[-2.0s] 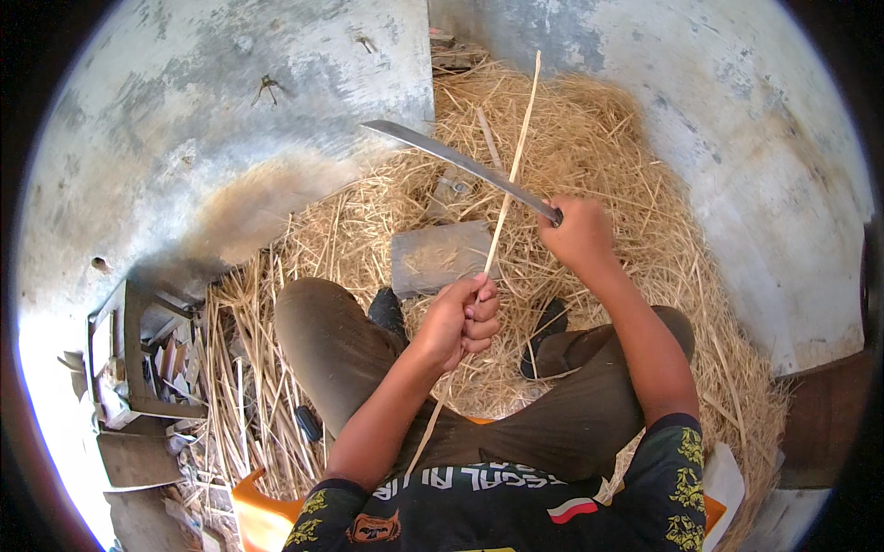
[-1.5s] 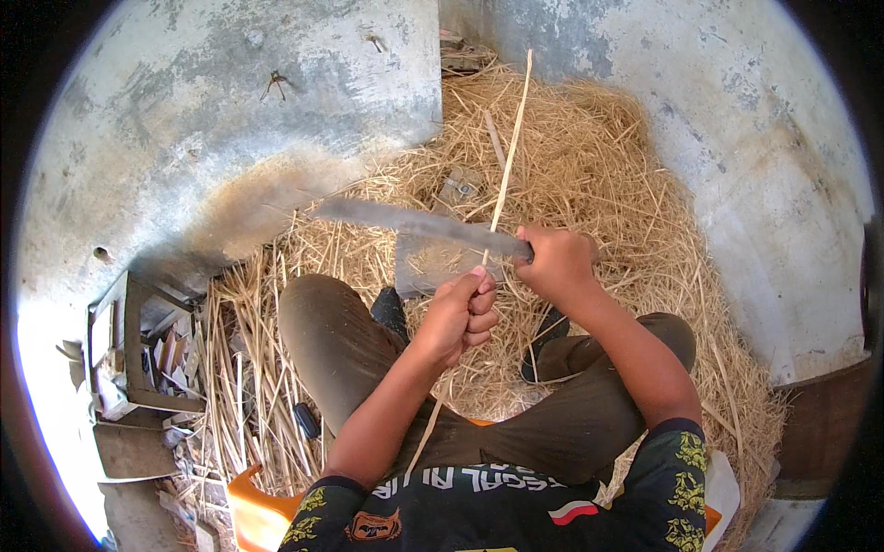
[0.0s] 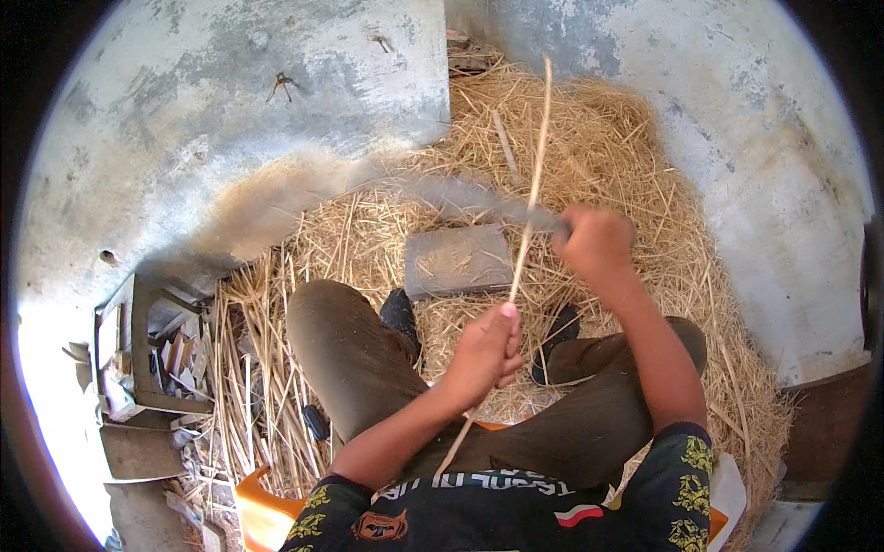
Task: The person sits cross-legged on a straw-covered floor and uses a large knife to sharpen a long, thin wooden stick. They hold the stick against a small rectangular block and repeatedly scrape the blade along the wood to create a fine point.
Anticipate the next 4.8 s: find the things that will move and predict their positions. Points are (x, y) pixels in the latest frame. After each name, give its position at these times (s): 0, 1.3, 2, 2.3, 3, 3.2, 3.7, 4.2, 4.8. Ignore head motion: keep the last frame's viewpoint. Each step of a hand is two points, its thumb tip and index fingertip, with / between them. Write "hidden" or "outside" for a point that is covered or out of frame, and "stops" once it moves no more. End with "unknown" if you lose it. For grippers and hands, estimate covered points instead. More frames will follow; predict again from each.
large machete knife: (497, 207) (565, 163) (513, 203) (609, 146) (673, 144) (649, 190) (459, 245) (469, 213) (481, 212)
thin shaved bamboo stick: (519, 269) (556, 273) (504, 260) (534, 279) (540, 262) (534, 266) (503, 267) (492, 265) (515, 260)
left hand: (511, 304)/(513, 332) (531, 323)/(522, 356) (501, 299)/(498, 330) (519, 319)/(511, 340) (512, 305)/(517, 331) (506, 295)/(513, 318) (490, 282)/(485, 317) (484, 272)/(483, 305) (498, 284)/(496, 320)
right hand: (562, 227)/(571, 225) (618, 198)/(623, 192) (585, 213)/(590, 210) (630, 192)/(639, 196) (658, 188)/(662, 202) (632, 186)/(636, 195) (534, 249)/(540, 243) (532, 239)/(541, 234) (553, 236)/(563, 232)

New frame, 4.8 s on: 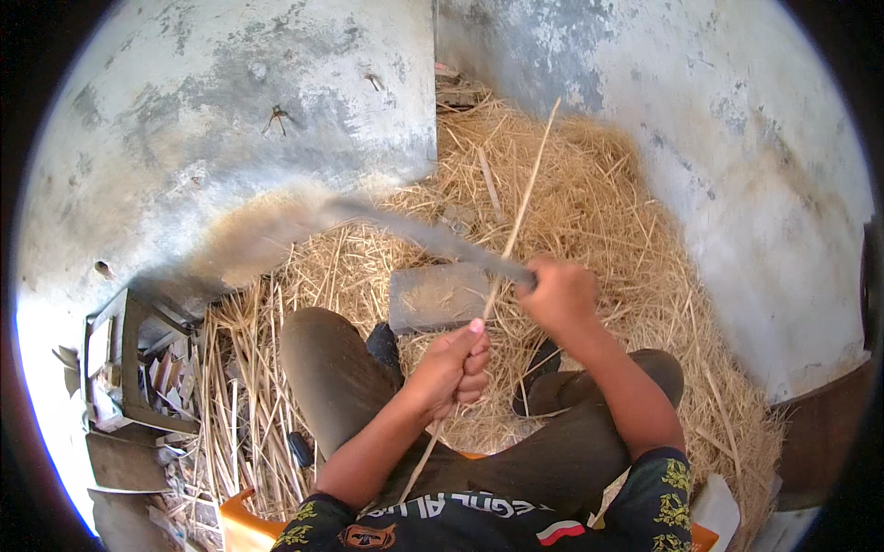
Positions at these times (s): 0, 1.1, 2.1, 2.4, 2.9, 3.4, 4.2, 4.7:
large machete knife: (463, 250) (519, 225) (672, 169) (668, 222) (646, 300) (650, 231) (474, 234) (499, 202)
thin shaved bamboo stick: (492, 297) (497, 298) (525, 308) (521, 308) (513, 309) (498, 304) (484, 279) (490, 288)
left hand: (476, 319)/(473, 353) (481, 330)/(476, 362) (510, 351)/(515, 367) (509, 351)/(524, 354) (501, 342)/(521, 356) (490, 330)/(500, 354) (486, 285)/(483, 311) (493, 290)/(490, 315)
right hand: (531, 273)/(541, 268) (543, 253)/(550, 256) (693, 221)/(705, 226) (674, 265)/(680, 276) (661, 316)/(666, 318) (655, 258)/(661, 265) (535, 259)/(543, 252) (549, 249)/(558, 245)

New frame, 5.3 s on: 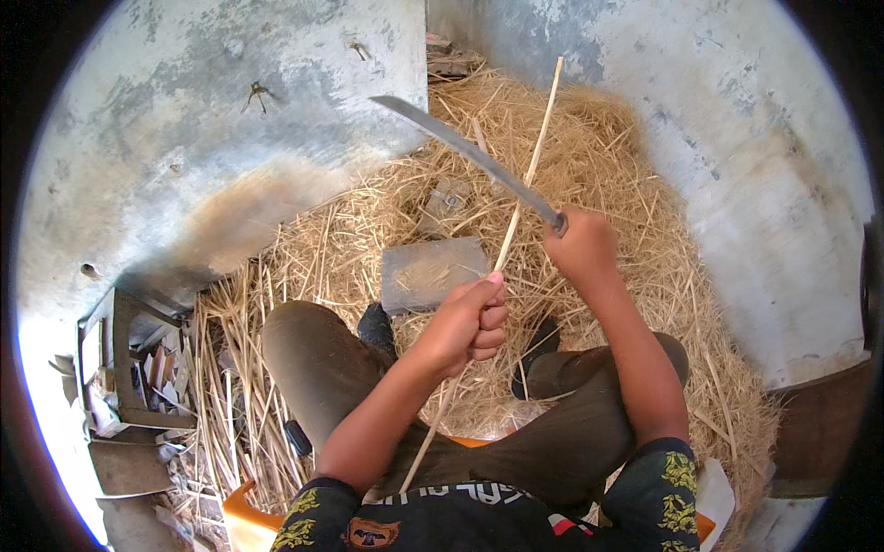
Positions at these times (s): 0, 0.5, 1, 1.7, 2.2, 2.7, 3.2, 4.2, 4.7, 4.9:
large machete knife: (497, 171) (482, 201) (477, 236) (508, 184) (507, 205) (700, 191) (704, 249) (699, 261) (674, 251) (673, 253)
left hand: (495, 271)/(486, 303) (496, 276)/(488, 307) (495, 283)/(487, 305) (499, 287)/(494, 316) (499, 296)/(492, 325) (269, 329)/(265, 328) (493, 241)/(483, 223) (508, 191)/(495, 188) (504, 171)/(494, 178) (510, 156)/(500, 166)
right hand: (548, 228)/(562, 227) (550, 229)/(559, 226) (550, 250)/(561, 249) (559, 224)/(570, 227) (567, 228)/(579, 225) (669, 190)/(676, 206) (681, 255)/(692, 283) (686, 292)/(693, 304) (661, 282)/(674, 289) (660, 282)/(671, 289)

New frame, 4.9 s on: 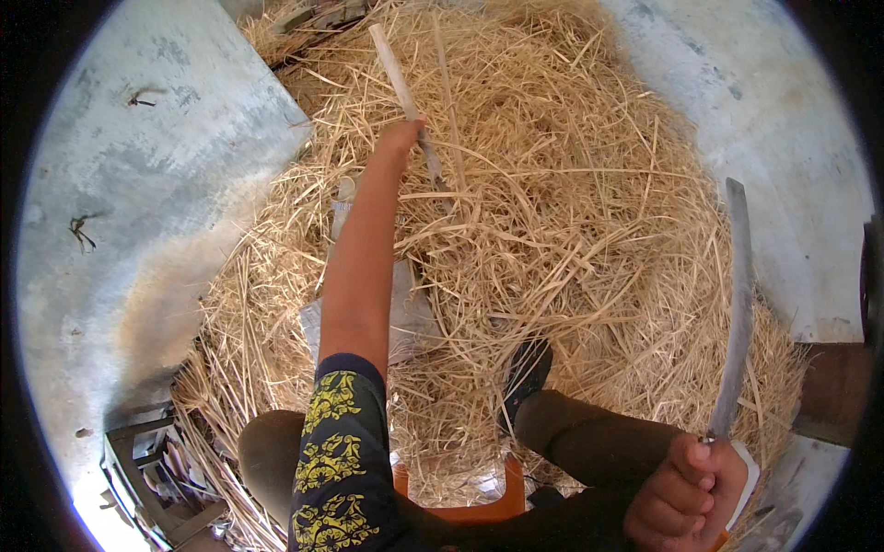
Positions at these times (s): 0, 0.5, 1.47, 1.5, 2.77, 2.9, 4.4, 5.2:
large machete knife: (732, 373) (733, 412) (565, 111) (556, 109) hidden hidden (306, 445) (245, 466)
wide bamboo slat: (412, 117) (429, 79) (401, 270) (410, 268) hidden hidden hidden hidden
narrow bamboo strip: (447, 90) (486, 62) (544, 72) (513, 57) (417, 165) stops
left hand: (429, 115)/(421, 130) (465, 106)/(459, 112) (451, 324)/(469, 293) (463, 334)/(481, 302) outside unknown
right hand: (695, 438)/(705, 477) (700, 432)/(714, 479) (521, 157)/(549, 171) (511, 159)/(537, 171) unknown

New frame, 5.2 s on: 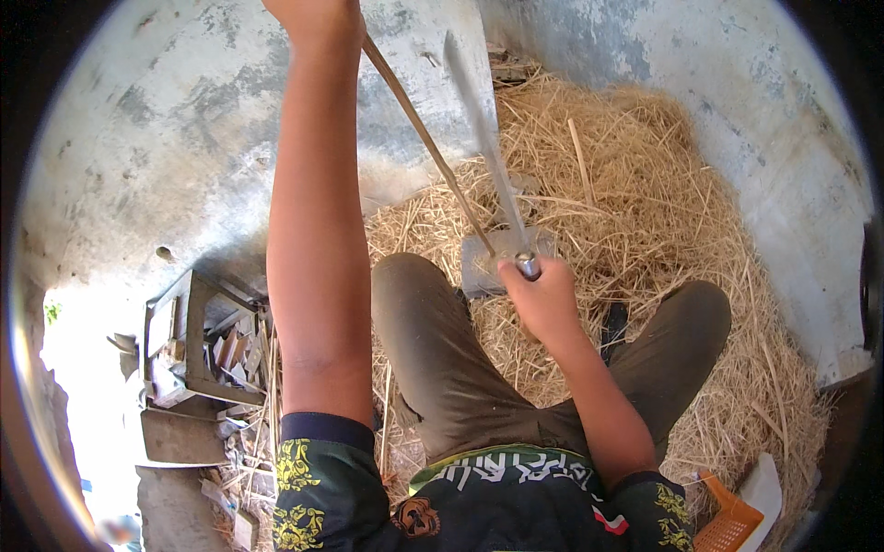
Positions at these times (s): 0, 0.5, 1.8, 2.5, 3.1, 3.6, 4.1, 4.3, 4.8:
large machete knife: (506, 193) (512, 186) (493, 253) (501, 226) (526, 199) (510, 238) (514, 263) (516, 195) (532, 241)
wide bamboo slat: (412, 115) (408, 117) (404, 109) (401, 111) (430, 105) (436, 108) (443, 114) stops
right hand: (505, 268)/(515, 292) (513, 254)/(522, 275) (507, 293)/(517, 308) (521, 283)/(530, 298) (523, 260)/(535, 278) (519, 286)/(527, 295) (522, 299)/(531, 306) (515, 266)/(521, 276) (530, 292)/(534, 303)

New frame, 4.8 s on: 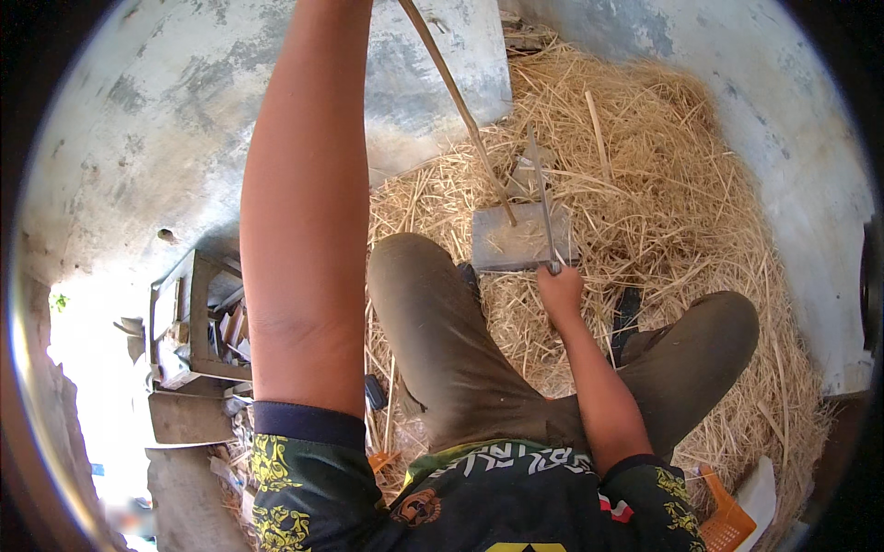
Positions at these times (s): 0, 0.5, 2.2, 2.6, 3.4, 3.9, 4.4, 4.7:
large machete knife: (546, 218) (535, 185) (529, 248) (526, 232) (526, 253) (535, 269) (536, 265) (551, 216)
wide bamboo slat: (452, 87) (434, 92) (450, 95) (438, 99) (436, 91) (444, 93) (442, 90) (438, 77)
right hand: (542, 272)/(546, 284) (530, 248)/(535, 260) (537, 291)/(543, 301) (527, 276)/(531, 283) (530, 294)/(538, 300) (538, 307)/(545, 316) (537, 308)/(545, 315) (542, 265)/(546, 277)

